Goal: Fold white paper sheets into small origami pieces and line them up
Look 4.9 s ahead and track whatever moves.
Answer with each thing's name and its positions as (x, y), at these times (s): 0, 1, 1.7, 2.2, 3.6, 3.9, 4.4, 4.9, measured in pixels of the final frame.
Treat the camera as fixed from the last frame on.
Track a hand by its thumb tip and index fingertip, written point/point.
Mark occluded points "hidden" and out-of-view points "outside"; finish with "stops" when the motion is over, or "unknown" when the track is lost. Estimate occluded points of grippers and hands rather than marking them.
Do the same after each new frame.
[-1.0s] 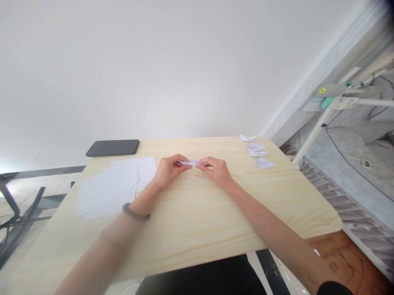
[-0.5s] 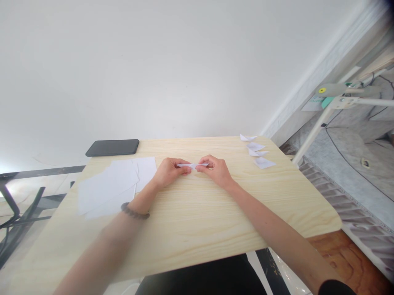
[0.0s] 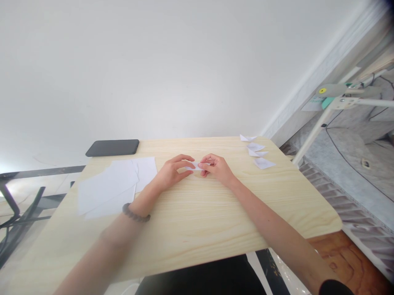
left hand: (193, 172)/(196, 169) (191, 166)/(193, 166) (194, 171)/(193, 169) (191, 170)/(193, 168) (191, 167)/(194, 167) (191, 168)/(190, 171) (190, 170)/(191, 172) (191, 170)/(193, 162)
right hand: (201, 165)/(202, 164) (199, 167)/(196, 165) (198, 170)/(195, 170) (199, 170)/(195, 164) (202, 165)/(198, 165) (201, 165)/(197, 165) (203, 164)/(199, 164) (203, 164)/(201, 163)

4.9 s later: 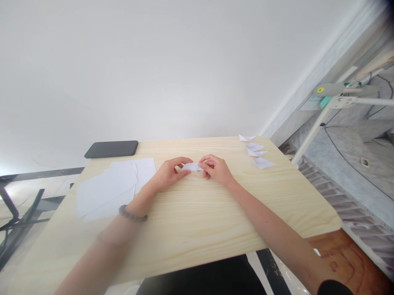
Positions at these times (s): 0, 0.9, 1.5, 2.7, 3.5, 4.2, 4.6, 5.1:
left hand: (190, 171)/(192, 163) (190, 167)/(191, 169) (188, 167)/(188, 161) (184, 166)/(187, 165) (185, 168)/(189, 168) (185, 170)/(192, 169) (188, 175)/(194, 174) (193, 175)/(193, 172)
right hand: (202, 165)/(200, 164) (198, 170)/(193, 170) (200, 166)/(197, 166) (202, 165)/(200, 161) (202, 170)/(198, 168) (204, 169)/(197, 170) (201, 170)/(200, 170) (197, 175)/(195, 172)

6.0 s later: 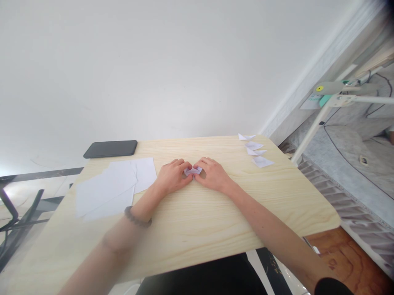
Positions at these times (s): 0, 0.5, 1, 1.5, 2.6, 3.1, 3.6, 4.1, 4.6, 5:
left hand: (192, 175)/(192, 170) (191, 171)/(188, 167) (183, 168)/(187, 170) (189, 174)/(191, 168) (192, 175)/(191, 171) (184, 165)/(185, 165) (184, 165)/(188, 164) (186, 167)/(186, 161) (185, 169)/(185, 166) (184, 168)/(184, 164)
right hand: (197, 174)/(195, 170) (201, 169)/(198, 171) (202, 168)/(198, 169) (198, 171)/(195, 168) (195, 175)/(193, 170) (204, 166)/(199, 166) (202, 166)/(198, 164) (202, 166)/(198, 166) (203, 165)/(200, 163) (205, 162)/(201, 162)

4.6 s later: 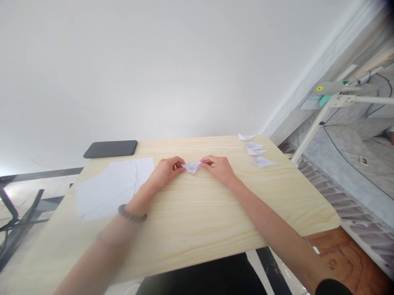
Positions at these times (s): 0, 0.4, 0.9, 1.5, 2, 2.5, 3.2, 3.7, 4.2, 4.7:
small white folded origami piece: (192, 167) (192, 166) (193, 164) (193, 164) (192, 165) (193, 166) (192, 167) (193, 165) (196, 165) (253, 169)
left hand: (185, 169)/(185, 166) (183, 168)/(183, 164) (185, 169)/(183, 164) (184, 167)/(184, 164) (182, 166)/(185, 166) (184, 165)/(187, 166) (185, 165)/(187, 166) (185, 165)/(184, 161) (185, 168)/(186, 163) (201, 177)/(203, 171)
right hand: (203, 165)/(200, 163) (204, 162)/(201, 162) (204, 161)/(202, 162) (203, 164)/(202, 163) (202, 166)/(198, 166) (202, 164)/(199, 161) (202, 164)/(200, 165) (205, 163)/(201, 162) (207, 160)/(205, 163) (269, 167)/(264, 167)

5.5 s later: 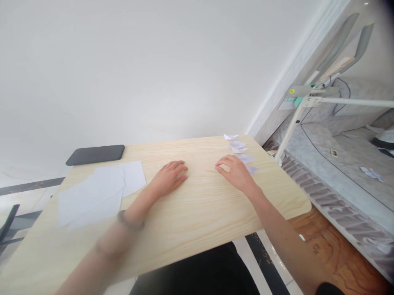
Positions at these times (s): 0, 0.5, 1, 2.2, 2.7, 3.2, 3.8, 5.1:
white paper sheet: (91, 196) (91, 196) hidden (174, 157) (166, 159) (164, 164) (164, 171) (164, 176)
left hand: (185, 176)/(188, 170) (119, 194)/(115, 172) unknown
right hand: (218, 168)/(216, 168) (167, 174)/(163, 170) (169, 174)/(165, 171) (180, 163)/(183, 152) (182, 162)/(176, 163) (185, 163)/(173, 165) (177, 168)/(172, 165) (177, 166)/(174, 169)

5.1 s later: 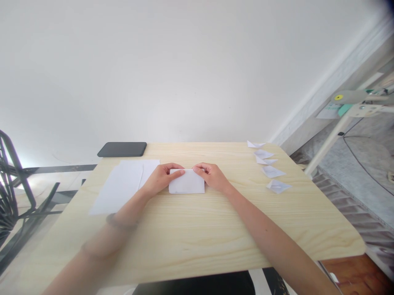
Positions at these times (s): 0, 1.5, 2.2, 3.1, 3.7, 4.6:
right hand: (196, 170)/(192, 173) (195, 171)/(191, 173) (192, 172)/(190, 173) (204, 176)/(203, 178) (203, 170)/(202, 174) (195, 174)/(192, 177)

